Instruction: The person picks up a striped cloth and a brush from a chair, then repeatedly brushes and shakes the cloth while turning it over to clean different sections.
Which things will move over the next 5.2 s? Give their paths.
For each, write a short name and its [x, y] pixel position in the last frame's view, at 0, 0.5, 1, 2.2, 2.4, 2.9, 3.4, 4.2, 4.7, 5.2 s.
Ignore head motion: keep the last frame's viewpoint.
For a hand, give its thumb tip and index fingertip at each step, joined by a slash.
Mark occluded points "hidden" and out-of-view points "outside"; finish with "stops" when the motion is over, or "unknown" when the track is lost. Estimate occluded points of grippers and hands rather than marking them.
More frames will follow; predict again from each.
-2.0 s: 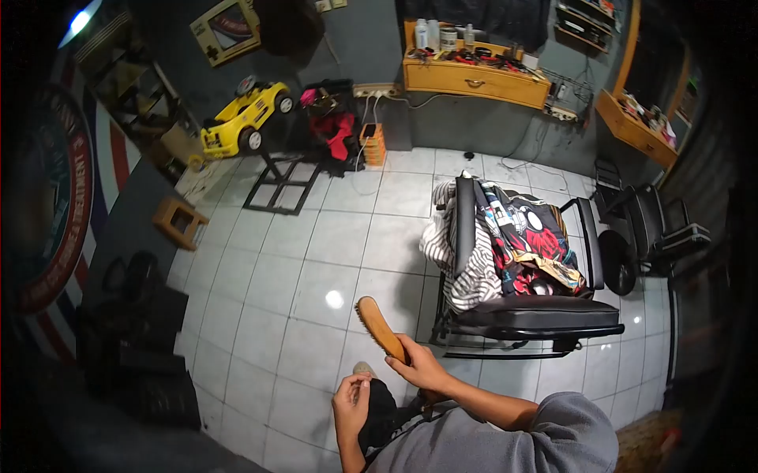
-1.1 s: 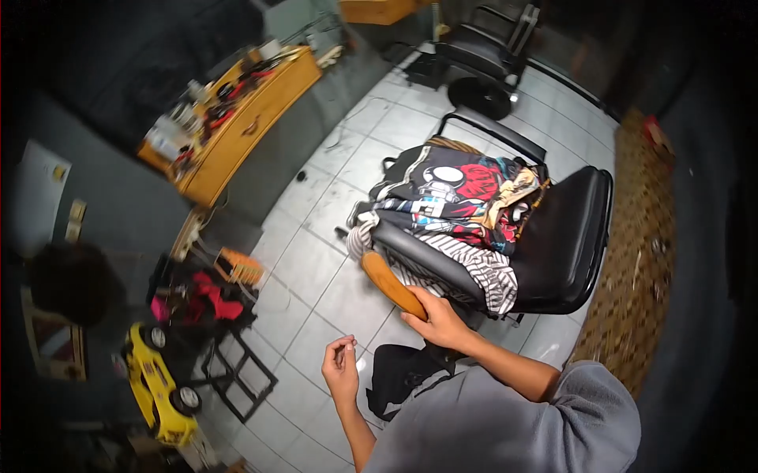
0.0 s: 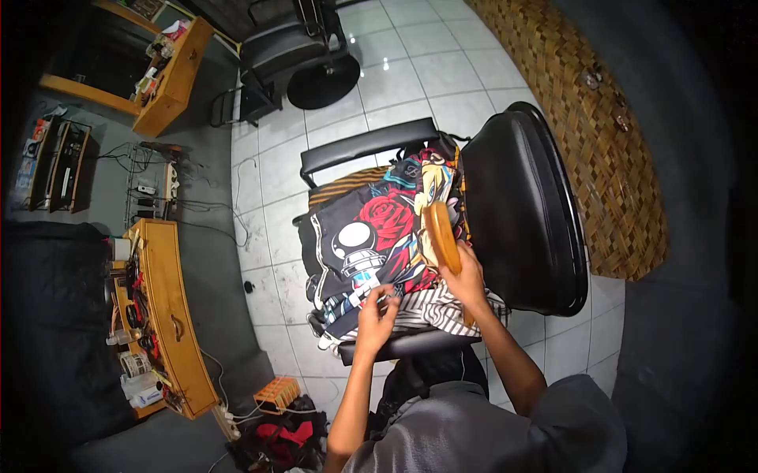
wooden brush: [448, 250] [412, 252] [426, 282] [577, 357] [597, 472] outside outside outside outside outside
black-and-white striped cloth: [432, 312] [432, 312] [432, 312] [496, 398] outside [532, 472] outside outside outside outside
colorful printed barber cape: [377, 236] [374, 243] [372, 269] [396, 291] [400, 290] [418, 284] stops
left hand: [397, 301]/[391, 289] [392, 265]/[377, 257] [387, 293]/[371, 276] [467, 378]/[466, 359] [483, 394]/[476, 368] [515, 435]/[516, 417] outside/[546, 461] outside outside outside
right hand: [443, 266]/[452, 244] [410, 265]/[413, 250] [427, 301]/[434, 280] [532, 378]/[537, 364] [550, 469]/[561, 460] outside outside outside outside outside

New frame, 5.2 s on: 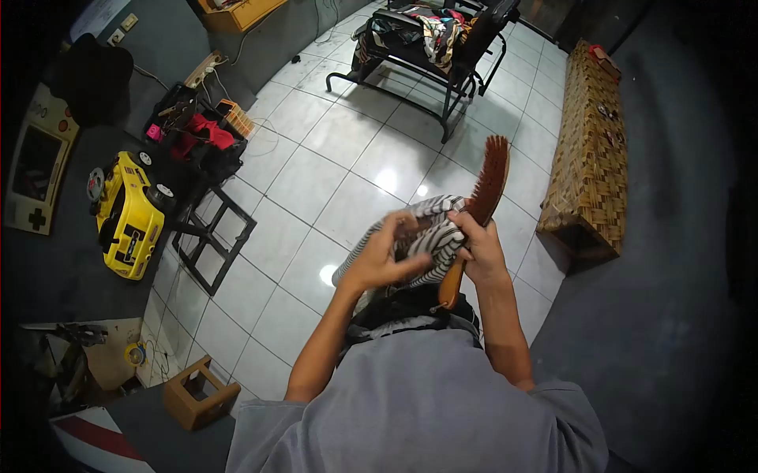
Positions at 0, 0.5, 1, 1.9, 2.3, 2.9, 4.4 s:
wooden brush: [481, 209] [485, 199] [481, 232] [400, 263] [440, 253] [408, 274] [395, 275]
black-and-white striped cloth: [424, 240] [433, 230] [405, 219] [394, 247] [385, 287] [371, 317] [339, 287]
left hand: [428, 254]/[417, 221] [402, 221]/[402, 214] [368, 195]/[376, 178] [397, 317]/[411, 304] [399, 408]/[407, 402] outside [363, 333]/[279, 286]
right hand: [451, 214]/[458, 218] [466, 212]/[475, 205] [468, 244]/[475, 238] [427, 261]/[438, 273] [449, 248]/[464, 242] [418, 271]/[434, 266] [404, 273]/[410, 273]

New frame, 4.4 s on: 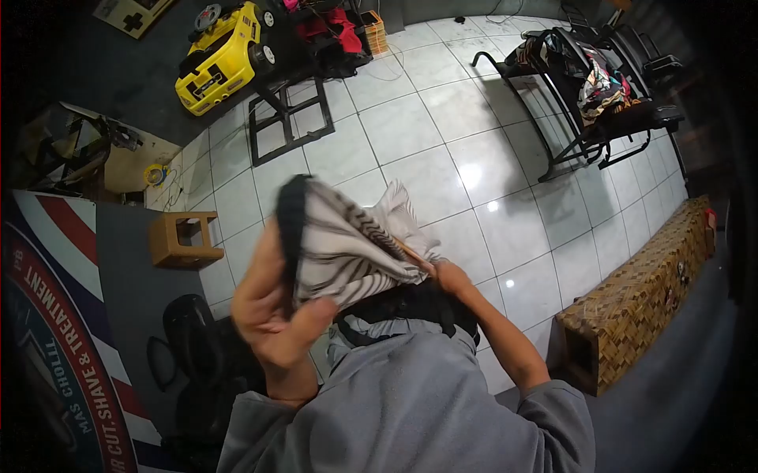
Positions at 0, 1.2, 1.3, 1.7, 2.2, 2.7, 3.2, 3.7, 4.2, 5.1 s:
wooden brush: [417, 260] [439, 196] [407, 197] [449, 265] [441, 239] [424, 192] [439, 272] [373, 235] [400, 170] [362, 149]
black-and-white striped cloth: [349, 246] [381, 220] [373, 227] [319, 233] [358, 222] [357, 241] [323, 240] [327, 225] [337, 227] [299, 183]
left hand: [337, 308]/[292, 203] [378, 252]/[339, 166] [393, 256]/[361, 167] [301, 280]/[261, 180] [355, 251]/[333, 169] [340, 239]/[317, 171] [288, 271]/[271, 182] [306, 213]/[299, 166] [312, 204]/[299, 161] [304, 214]/[311, 154]
right hand: [426, 265]/[431, 268] [447, 235]/[439, 251] [423, 248]/[411, 258] [453, 275]/[463, 288] [392, 261]/[391, 257] [438, 232]/[428, 250] [447, 272]/[454, 281] [381, 246]/[376, 242] [415, 207]/[410, 228] [355, 222]/[351, 220]

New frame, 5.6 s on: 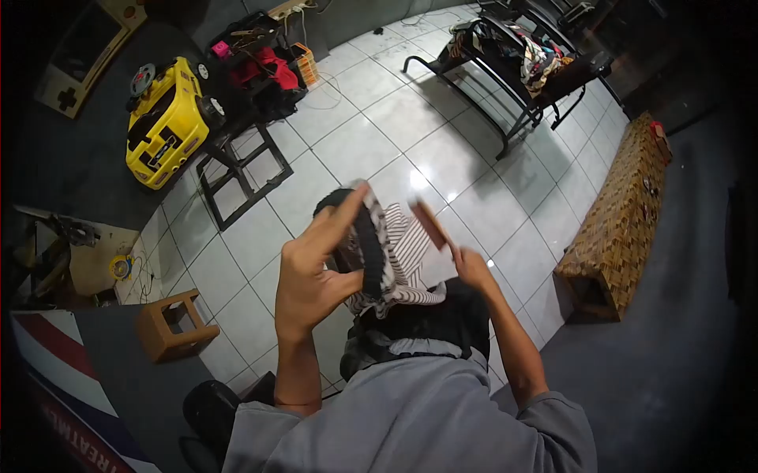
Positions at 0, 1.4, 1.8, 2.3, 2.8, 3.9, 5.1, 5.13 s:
wooden brush: [437, 231] [476, 228] [444, 236] [461, 202] [466, 239] hidden [418, 173] [417, 165]
black-and-white striped cloth: [388, 254] [523, 174] [526, 194] [533, 194] [487, 229] [476, 191] [437, 178] [438, 179]
left hand: [384, 267]/[361, 187] [536, 230]/[525, 243] [558, 280]/[545, 283] [571, 292]/[545, 286] [494, 340]/[466, 356] [462, 161]/[438, 150] [425, 185]/[397, 161] [420, 187]/[402, 162]
right hand: [453, 250]/[455, 259] [495, 236]/[498, 240] [478, 234]/[479, 247] [492, 204]/[498, 220] [478, 240]/[483, 244] [443, 212]/[439, 222] [447, 199]/[446, 215] [446, 199]/[444, 214]

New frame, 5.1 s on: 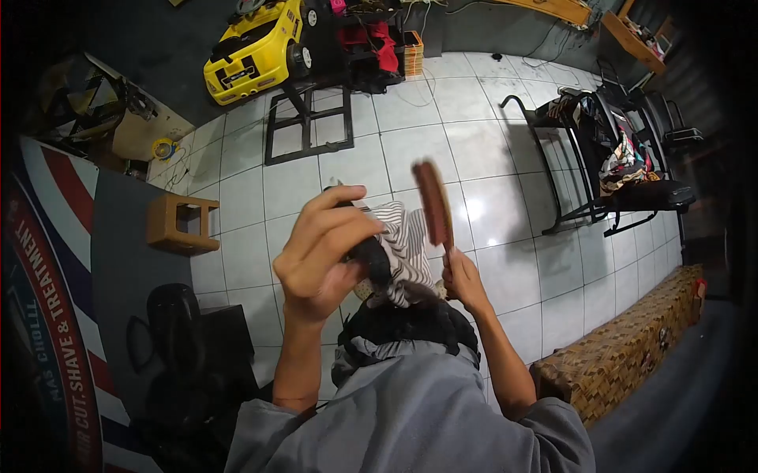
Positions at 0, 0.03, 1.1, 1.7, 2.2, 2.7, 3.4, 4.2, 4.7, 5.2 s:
wooden brush: [438, 215] [439, 208] [412, 287] [392, 273] [437, 202] [451, 274] [450, 281] [448, 288] [396, 261] [465, 229]
black-and-white striped cloth: [397, 248] [400, 249] [355, 255] [353, 248] [391, 251] [408, 255] [414, 239] [413, 252] [437, 258] [447, 270]
left hand: [384, 248]/[364, 216] [381, 247]/[370, 218] [320, 215]/[297, 205] [330, 215]/[314, 208] [347, 230]/[347, 221] [349, 220]/[351, 206] [345, 200]/[336, 166] [338, 211]/[270, 168] [413, 267]/[296, 190] [435, 300]/[403, 250]
right hand: [450, 254]/[443, 267] [446, 254]/[439, 267] [415, 291]/[419, 290] [397, 279]/[398, 287] [449, 253]/[441, 266] [457, 287]/[463, 295] [459, 290]/[464, 296] [455, 295]/[460, 299] [425, 287]/[424, 282] [470, 267]/[467, 267]

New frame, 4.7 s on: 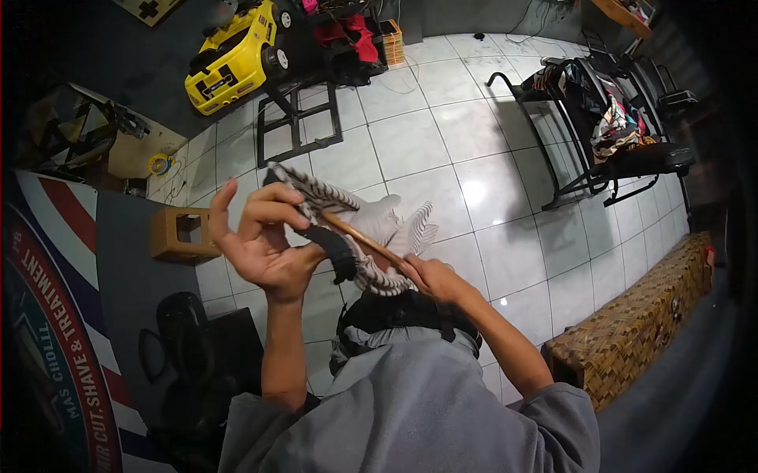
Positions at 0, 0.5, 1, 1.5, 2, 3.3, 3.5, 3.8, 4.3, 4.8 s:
wooden brush: [374, 246] [441, 206] [492, 178] [482, 262] [586, 125] [471, 268] [531, 264] [480, 319] [478, 278] [542, 199]
black-and-white striped cloth: [373, 231] [404, 246] [415, 263] [419, 263] [420, 203] [423, 246] [423, 264] [404, 305] [418, 301] [426, 246]
left hand: [351, 242]/[228, 180] [400, 279]/[348, 228] [385, 260]/[390, 238] [342, 268]/[353, 252] [289, 150]/[285, 118] [342, 279]/[347, 264] [319, 291]/[326, 278] [330, 331]/[334, 329] [335, 317]/[345, 319] [312, 208]/[313, 204]
right hand: [405, 269]/[405, 265] [449, 245]/[448, 246] [466, 283]/[461, 257] [500, 315]/[498, 285] [560, 177]/[565, 157] [496, 305]/[492, 299] [548, 293]/[510, 289] [487, 343]/[476, 350] [473, 310]/[477, 309] [540, 236]/[539, 234]

